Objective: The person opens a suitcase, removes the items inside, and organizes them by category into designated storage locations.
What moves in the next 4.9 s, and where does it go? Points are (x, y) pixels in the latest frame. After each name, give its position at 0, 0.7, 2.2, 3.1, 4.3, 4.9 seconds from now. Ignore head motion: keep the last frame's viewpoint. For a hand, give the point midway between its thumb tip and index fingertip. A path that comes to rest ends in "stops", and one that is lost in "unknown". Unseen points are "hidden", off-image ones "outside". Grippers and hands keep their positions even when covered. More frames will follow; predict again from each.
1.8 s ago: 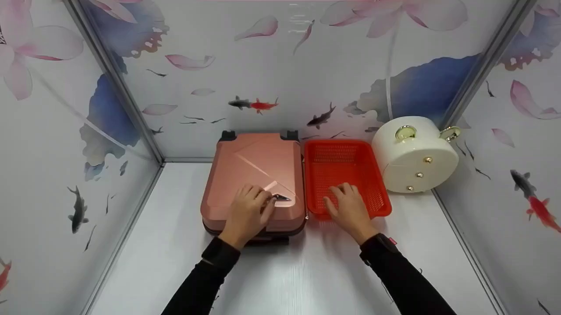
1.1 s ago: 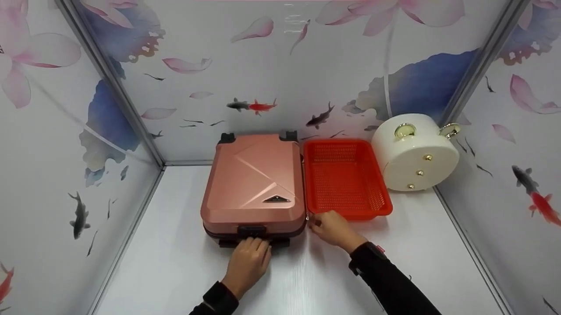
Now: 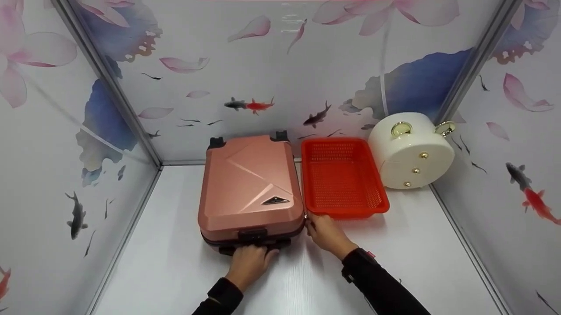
right hand: (308, 221) (313, 226) (295, 256) (293, 235) unknown

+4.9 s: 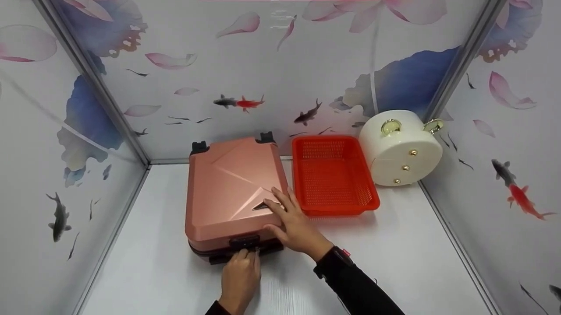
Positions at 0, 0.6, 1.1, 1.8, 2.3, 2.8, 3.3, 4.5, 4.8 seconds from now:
pink hard-shell suitcase: (236, 195) (236, 195) (236, 195) (236, 195) (237, 195) (236, 194) (235, 194) (226, 194) (221, 194)
left hand: (261, 256) (244, 262) (220, 266) (200, 263) (190, 243) (191, 213) (222, 216) (207, 203) (210, 206)

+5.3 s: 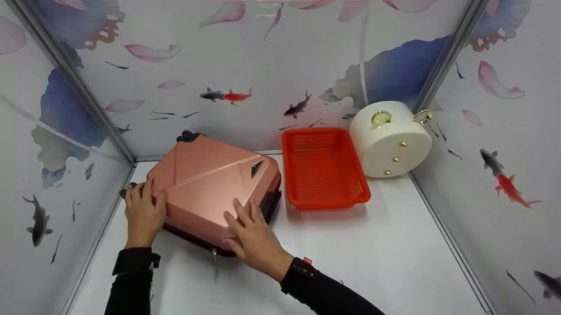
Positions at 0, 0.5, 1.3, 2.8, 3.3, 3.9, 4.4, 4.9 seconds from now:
left hand: (162, 184) (169, 197) (249, 238) (197, 246) (165, 242) (150, 236) (156, 195) (174, 209)
right hand: (228, 226) (249, 201) (245, 199) (245, 199) (245, 199) (245, 198) (244, 200) (257, 185)

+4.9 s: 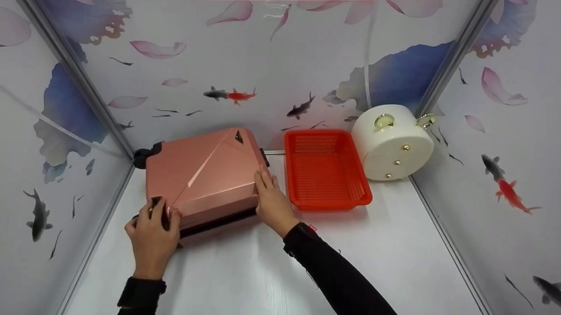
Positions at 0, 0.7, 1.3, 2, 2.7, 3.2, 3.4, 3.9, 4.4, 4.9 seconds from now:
left hand: (176, 207) (177, 193) (182, 196) (174, 192) (167, 194) (204, 227) (230, 249) (245, 242) (258, 242) (260, 240)
right hand: (260, 185) (245, 197) (234, 194) (223, 203) (239, 198) (244, 194) stops

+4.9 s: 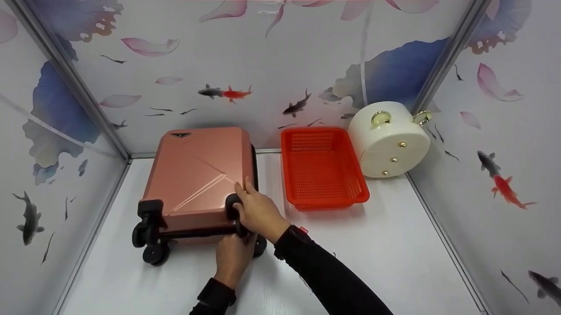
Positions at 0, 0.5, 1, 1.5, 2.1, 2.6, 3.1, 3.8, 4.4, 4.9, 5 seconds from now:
left hand: (257, 239) (262, 238) (260, 238) (263, 237) (261, 238) (263, 236) (261, 237) (262, 235) (257, 241) (247, 247) (242, 249)

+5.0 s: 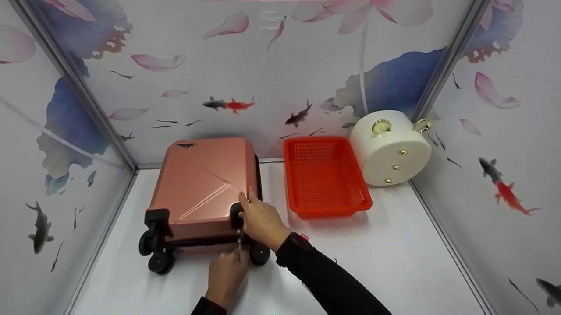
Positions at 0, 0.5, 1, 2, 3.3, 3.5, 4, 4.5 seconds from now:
pink hard-shell suitcase: (205, 192) (205, 192) (205, 193) (206, 190) (213, 186) (215, 186) (222, 188) (223, 189)
left hand: (246, 257) (210, 263) (167, 264) (202, 252) (234, 217) (236, 217) (248, 221) (230, 212)
right hand: (245, 203) (245, 203) (244, 203) (259, 200) (270, 217) (270, 221) (279, 222) (281, 217)

